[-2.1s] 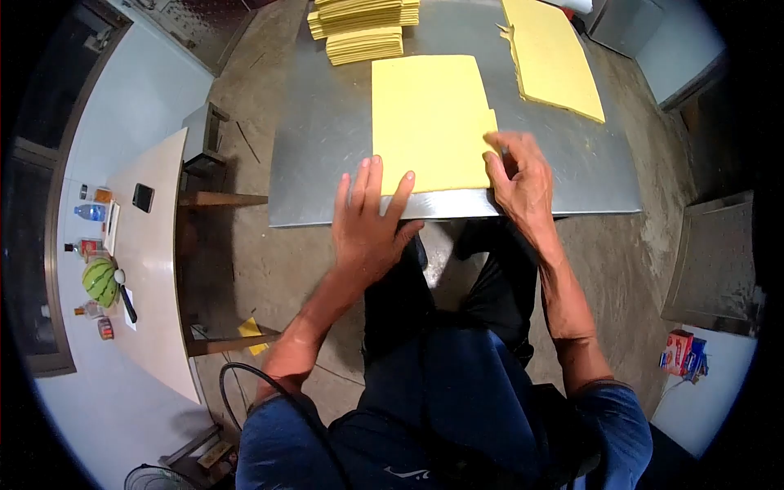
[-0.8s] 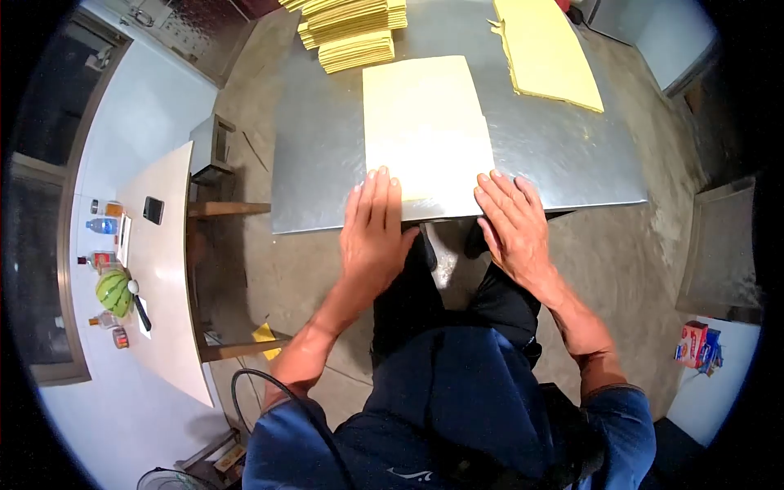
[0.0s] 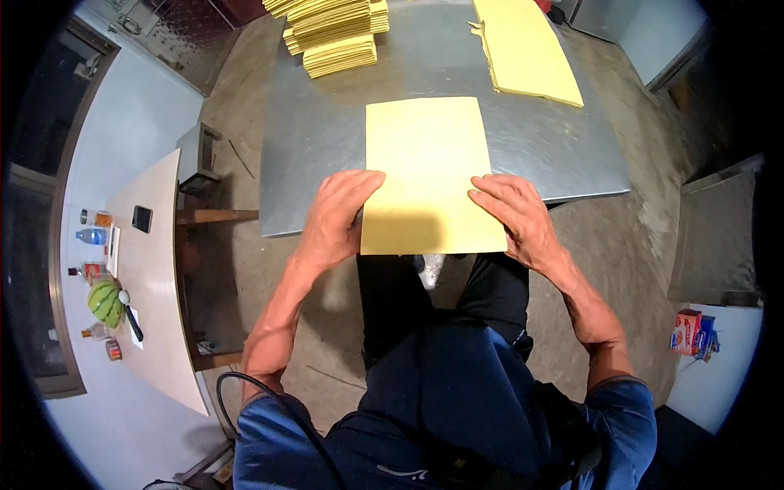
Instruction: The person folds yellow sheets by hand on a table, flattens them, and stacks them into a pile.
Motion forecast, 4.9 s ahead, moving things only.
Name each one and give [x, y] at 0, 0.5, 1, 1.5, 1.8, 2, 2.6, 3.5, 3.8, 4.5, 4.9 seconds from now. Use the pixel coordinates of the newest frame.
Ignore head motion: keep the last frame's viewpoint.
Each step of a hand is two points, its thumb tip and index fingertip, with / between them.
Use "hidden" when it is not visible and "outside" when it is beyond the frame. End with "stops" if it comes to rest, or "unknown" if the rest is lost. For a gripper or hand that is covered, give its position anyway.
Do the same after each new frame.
yellow paper sheet: [430, 178] [430, 138] [420, 132] [419, 133] [421, 132] [424, 132] [426, 131] [415, 134] [430, 133] [426, 136] [416, 136]
left hand: [372, 213]/[383, 177] [372, 175]/[359, 140] [374, 146]/[367, 128] [377, 148]/[368, 131] [380, 145]/[374, 131] [383, 151]/[370, 129] [415, 205]/[395, 156] [407, 140]/[394, 102] [428, 127]/[412, 93] [383, 132]/[375, 95] [389, 129]/[377, 94]
right hand: [491, 215]/[477, 190] [482, 165]/[483, 148] [470, 142]/[485, 127] [470, 141]/[488, 112] [423, 203]/[416, 163] [423, 210]/[420, 167] [478, 205]/[483, 166] [424, 134]/[428, 99] [450, 131]/[453, 97] [391, 145]/[395, 106] [446, 135]/[453, 97]

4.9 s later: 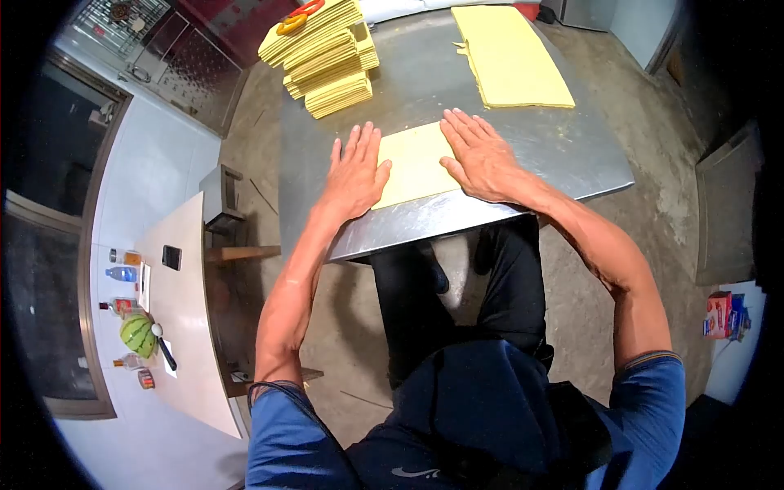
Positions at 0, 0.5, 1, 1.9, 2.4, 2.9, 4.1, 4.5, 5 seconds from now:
yellow paper sheet: [415, 163] [420, 161] [412, 163] [416, 163] [420, 161] [430, 159] [432, 155] [430, 154] [423, 156]
left hand: [389, 160]/[375, 128] [395, 164]/[379, 131] [382, 168]/[373, 134] [387, 175]/[372, 140] [385, 176]/[373, 142] [426, 163]/[408, 125] [436, 159]/[416, 123] [390, 169]/[375, 136] [402, 163]/[383, 127]
right hand: [442, 159]/[445, 121] [454, 156]/[451, 120] [417, 159]/[415, 125] [438, 162]/[438, 125] [449, 156]/[451, 119] [461, 154]/[456, 120] [464, 150]/[458, 119] [408, 179]/[402, 145] [462, 155]/[459, 119]

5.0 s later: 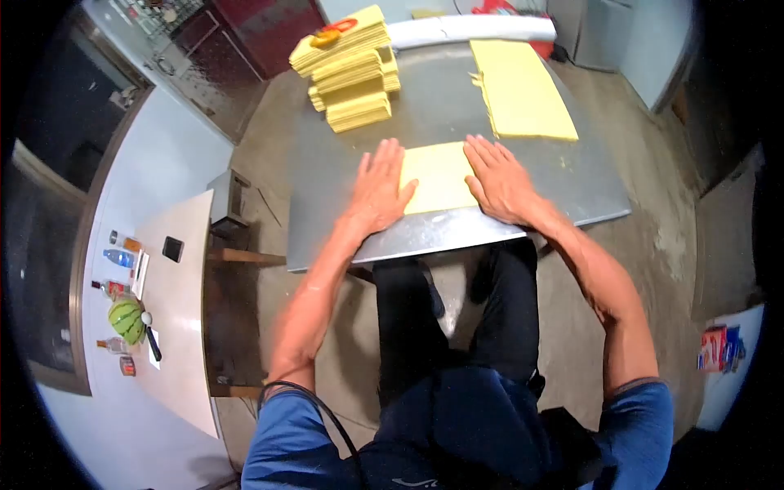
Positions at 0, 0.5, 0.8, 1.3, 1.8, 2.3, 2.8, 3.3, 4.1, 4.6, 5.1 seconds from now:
yellow paper sheet: [434, 176] [430, 200] [436, 214] [430, 218] [425, 216] [343, 98] outside [336, 28] stops
scissors with red and yellow handles: [330, 33] [330, 33] [330, 33] [321, 36] outside [467, 158] stops
left hand: [413, 181]/[398, 146] [415, 254]/[399, 200] [402, 268]/[407, 236] [396, 265]/[398, 247] [387, 254]/[389, 238] [249, 115]/[263, 101] [308, 2]/outside [316, 53]/[317, 40] [318, 51]/[322, 39] [312, 49]/[321, 32] [313, 47]/[322, 30]
right hand: [470, 178]/[470, 145] [464, 166]/[459, 139] [341, 30]/[346, 27] [330, 34]/[337, 21] [393, 13]/[405, 24] [495, 172]/[500, 167] [490, 172]/[496, 160] stops

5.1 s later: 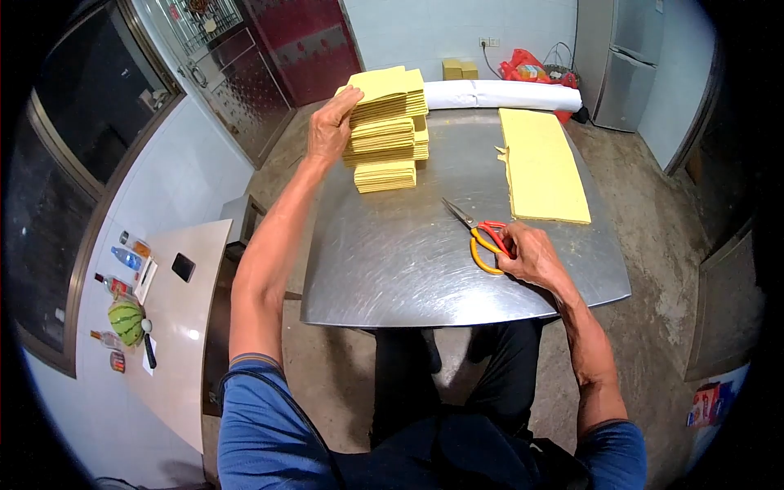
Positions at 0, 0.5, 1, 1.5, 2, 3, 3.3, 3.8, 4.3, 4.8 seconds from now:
scissors with red and yellow handles: [481, 236] [481, 236] [496, 211] [375, 43] [374, 89] stops
left hand: [350, 108]/[361, 92] [345, 116]/[352, 91] [423, 228]/[438, 218] [424, 230]/[436, 222] [426, 231]/[438, 225] [429, 227]/[440, 225] [433, 218]/[446, 213] [518, 191]/[517, 170] [524, 199]/[530, 186] [526, 202]/[533, 199]
right hand: [504, 256]/[507, 242] [503, 256]/[507, 242] [509, 221]/[509, 217] [383, 51]/[395, 50] [383, 96]/[397, 93] [531, 227]/[530, 185] [538, 225]/[533, 188] [546, 204]/[542, 199] [547, 205]/[553, 209] [546, 212]/[549, 210]

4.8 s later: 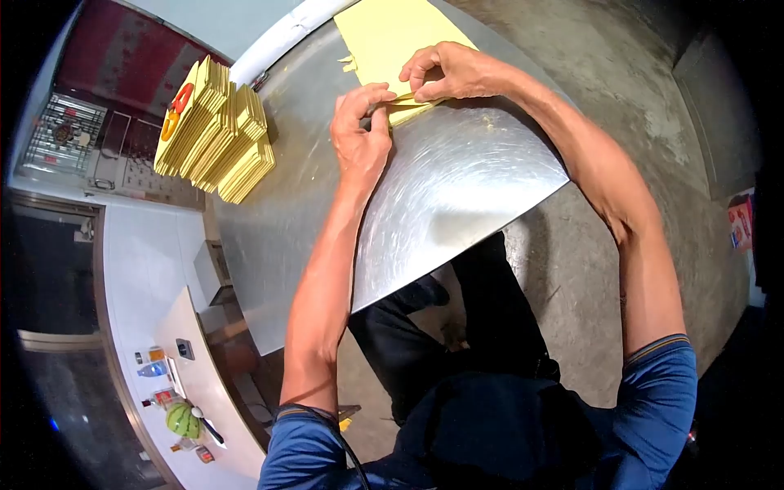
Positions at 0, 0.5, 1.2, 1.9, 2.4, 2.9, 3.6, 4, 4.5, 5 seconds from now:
right hand: [421, 99]/[426, 94] [423, 107]/[424, 96] [419, 101]/[420, 95] [421, 100]/[414, 90] [417, 79]/[414, 79] [415, 103]/[413, 97] [412, 99]/[419, 97] [424, 117]/[398, 79] [425, 112]/[398, 81] [428, 98]/[400, 83]

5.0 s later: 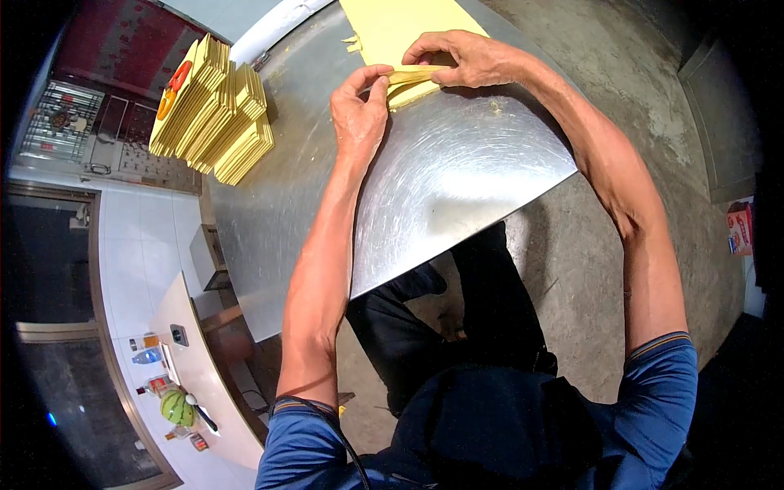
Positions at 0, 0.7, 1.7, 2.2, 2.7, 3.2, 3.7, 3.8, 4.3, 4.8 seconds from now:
yellow paper sheet: [402, 22] [398, 15] [358, 162] [336, 249] [319, 207] [320, 191] [321, 192] [320, 193] [317, 201] [324, 199]
left hand: [383, 78]/[389, 71] [396, 96]/[407, 88] [334, 285]/[297, 251] [330, 324]/[324, 311] [311, 269]/[270, 241] [300, 243]/[294, 229] stops
right hand: [436, 79]/[407, 63] [445, 34]/[437, 24] [439, 229]/[408, 216] [431, 273]/[396, 262] [396, 241]/[390, 193] [384, 219]/[374, 184] [383, 220]/[374, 191] [381, 220]/[373, 192] [367, 307]/[333, 275] [418, 282]/[393, 248]

